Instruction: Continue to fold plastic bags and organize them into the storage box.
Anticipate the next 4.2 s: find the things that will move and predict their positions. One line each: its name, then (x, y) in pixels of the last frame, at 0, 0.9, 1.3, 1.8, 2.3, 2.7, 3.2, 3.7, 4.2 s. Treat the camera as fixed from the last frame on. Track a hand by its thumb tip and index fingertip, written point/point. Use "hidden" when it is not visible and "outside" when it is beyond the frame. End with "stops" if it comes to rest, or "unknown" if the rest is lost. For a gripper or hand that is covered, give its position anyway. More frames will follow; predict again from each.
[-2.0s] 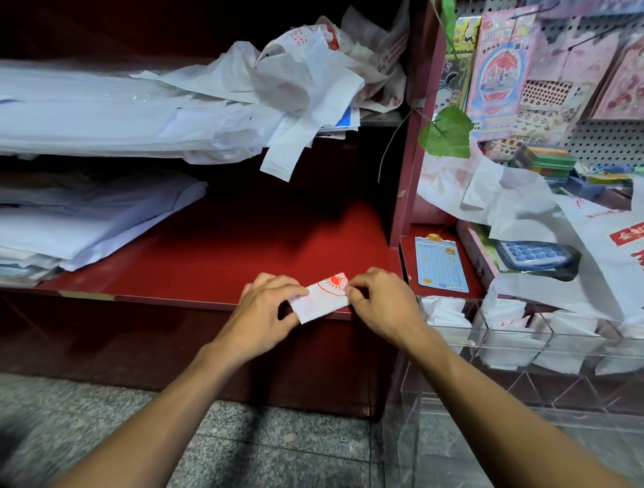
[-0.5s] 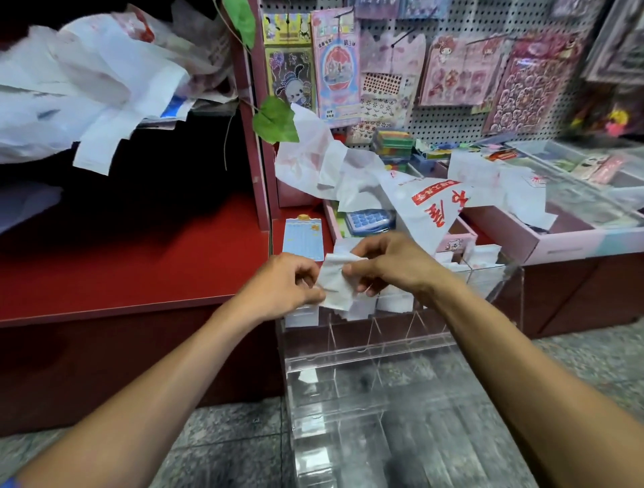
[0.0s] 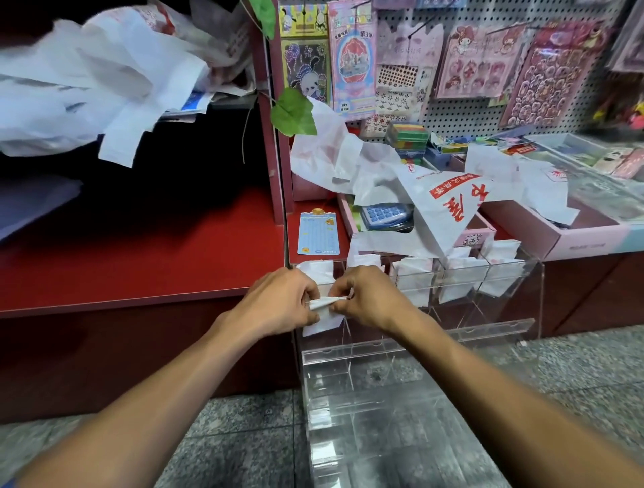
small folded white plastic bag with red print: (324, 310) (319, 334) (327, 347) stops
white plastic bag with red lettering: (443, 206) (443, 206) (443, 206) (443, 206) (438, 199) (299, 221) (150, 260) (181, 248) (191, 285)
left hand: (319, 318)/(308, 311) (310, 309)/(316, 309) (312, 308)/(316, 308) (320, 290)/(317, 296) (325, 272)/(325, 281) (250, 191)/(275, 212) (120, 240)/(131, 226) (127, 298)/(170, 270) (134, 252)/(136, 252)
right hand: (330, 306)/(329, 303) (334, 312)/(326, 314) (343, 310)/(339, 311) (393, 227)/(391, 229) (446, 224)/(446, 219) (302, 228)/(307, 233) (247, 249)/(242, 240) (217, 208)/(241, 192) (232, 286)/(229, 271)

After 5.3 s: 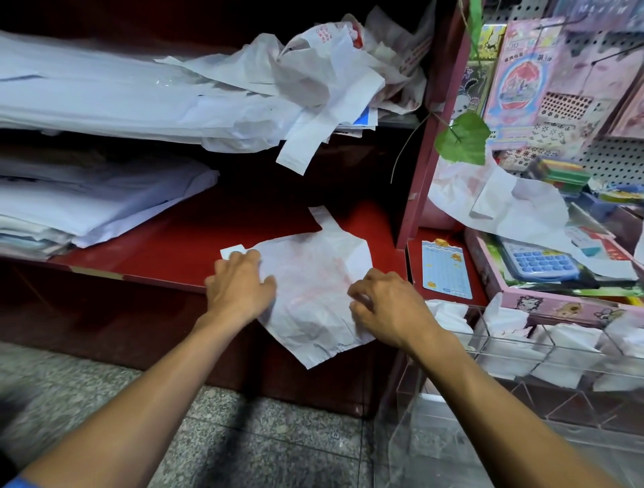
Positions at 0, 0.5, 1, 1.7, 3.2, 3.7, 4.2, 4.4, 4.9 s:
white plastic bag with red lettering: (314, 292) (301, 283) (306, 277) (314, 262) (309, 262) (313, 262) (308, 269) (309, 265) (315, 267)
left hand: (269, 274)/(252, 259) (244, 245)/(233, 216) (260, 259)/(266, 253) (275, 316)/(293, 270) (242, 288)/(238, 290) (245, 285)/(259, 261) (239, 305)/(253, 279) (239, 287)/(250, 282) (255, 278)/(248, 257)
right hand: (353, 299)/(349, 292) (351, 301)/(351, 299) (343, 295)/(349, 292) (351, 303)/(351, 286) (371, 285)/(379, 276) (370, 288)/(363, 261) (354, 315)/(357, 277) (373, 290)/(364, 283) (383, 283)/(389, 264)

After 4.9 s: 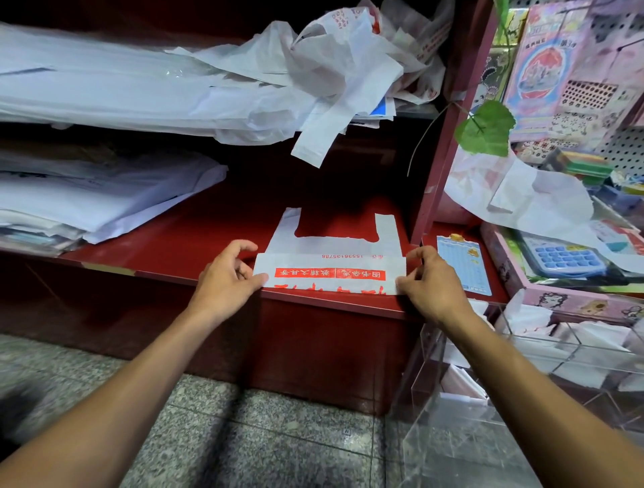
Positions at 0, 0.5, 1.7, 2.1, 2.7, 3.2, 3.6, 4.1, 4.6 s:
white plastic bag with red lettering: (330, 264) (325, 273) (334, 272) (329, 274) (320, 279) (319, 285) (324, 293) stops
left hand: (268, 274)/(261, 253) (265, 308)/(272, 265) (273, 304)/(278, 273) (280, 295)/(276, 263) (282, 272)/(273, 267) (272, 283)/(280, 263) (270, 279)/(268, 280) (272, 278)/(271, 278) (271, 269)/(272, 271)
right hand: (399, 279)/(405, 260) (383, 299)/(379, 270) (404, 275)/(412, 264) (399, 273)/(400, 275) (370, 286)/(366, 279) (365, 293)/(369, 266) (385, 283)/(384, 279) (392, 272)/(392, 267) (387, 286)/(395, 282)

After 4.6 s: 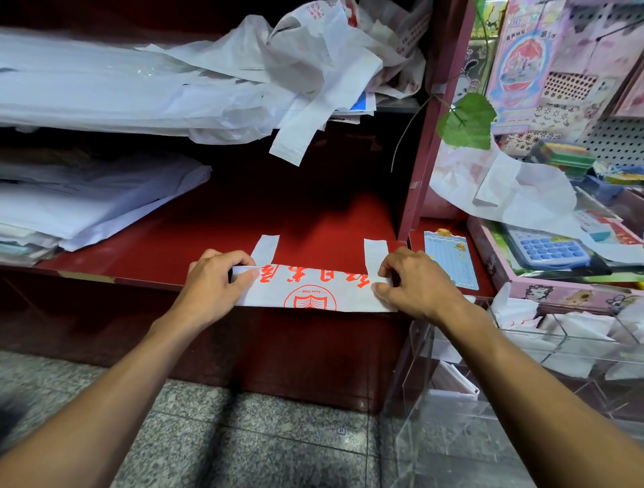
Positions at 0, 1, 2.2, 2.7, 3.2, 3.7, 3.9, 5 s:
white plastic bag with red lettering: (312, 289) (311, 293) (317, 271) (315, 281) (319, 277) (315, 280) (305, 259) (335, 260)
left hand: (256, 270)/(257, 272) (248, 316)/(257, 271) (260, 306)/(261, 279) (247, 278)/(251, 274) (261, 263)/(259, 254) (258, 265)/(255, 259) (249, 259)/(250, 258) (321, 293)/(327, 288)
right hand: (374, 283)/(382, 279) (368, 317)/(363, 277) (388, 269)/(386, 273) (371, 298)/(374, 289) (380, 254)/(382, 258) (378, 256)/(393, 240) (360, 263)/(367, 247) (346, 290)/(349, 279)

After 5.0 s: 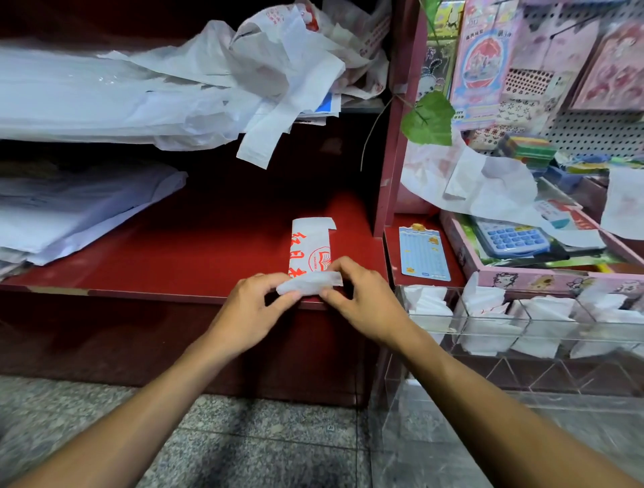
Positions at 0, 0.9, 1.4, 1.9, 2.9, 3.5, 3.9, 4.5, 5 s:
white plastic bag with red lettering: (310, 260) (304, 267) (301, 267) (303, 273) (304, 280) (296, 287) (300, 290) (302, 295) (297, 292)
left hand: (298, 293)/(304, 288) (295, 287)/(291, 266) (286, 300)/(289, 292) (294, 302)/(293, 275) (295, 305)/(292, 275) (292, 298)/(289, 273) (284, 306)/(294, 273) (290, 297)/(292, 294) (285, 296)/(289, 294)
right hand: (322, 288)/(324, 278) (321, 277)/(331, 270) (315, 292)/(310, 282) (319, 279)/(328, 263) (316, 281)/(323, 286) (311, 278)/(316, 253) (308, 292)/(311, 264) (297, 295)/(301, 275) (288, 284)/(294, 278)

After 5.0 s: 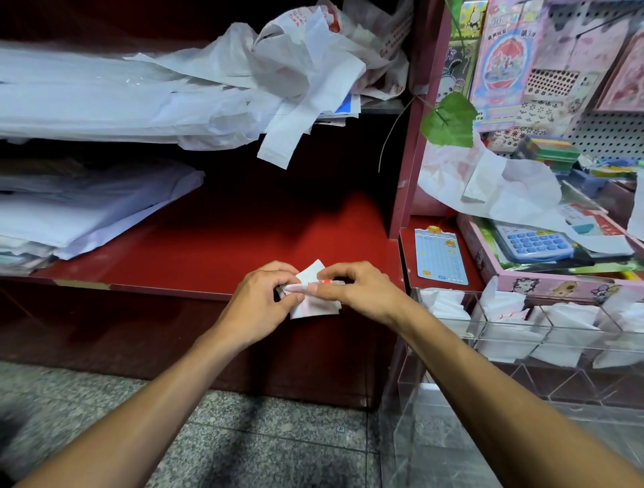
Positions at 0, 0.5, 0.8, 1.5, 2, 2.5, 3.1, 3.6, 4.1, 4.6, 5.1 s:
white plastic bag with red lettering: (313, 292) (312, 290) (317, 272) (396, 267) (537, 315) (503, 351) (462, 381) (455, 387) (461, 384) stops
left hand: (300, 295)/(304, 294) (291, 291)/(297, 291) (305, 285)/(300, 271) (379, 269)/(377, 262) (483, 350)/(479, 343) (429, 384)/(442, 382) (443, 417)/(456, 388) (442, 400)/(446, 373) (452, 300)/(460, 288) (437, 291)/(444, 285) (435, 293)/(441, 289)
right hand: (305, 284)/(309, 278) (325, 291)/(334, 299) (335, 272)/(354, 258) (403, 273)/(398, 254) (543, 303)/(547, 305) (511, 344)/(510, 359) (464, 362)/(457, 367) (463, 368)/(452, 363) (547, 245)/(544, 235) (534, 259)/(545, 237) (529, 267)/(527, 240)

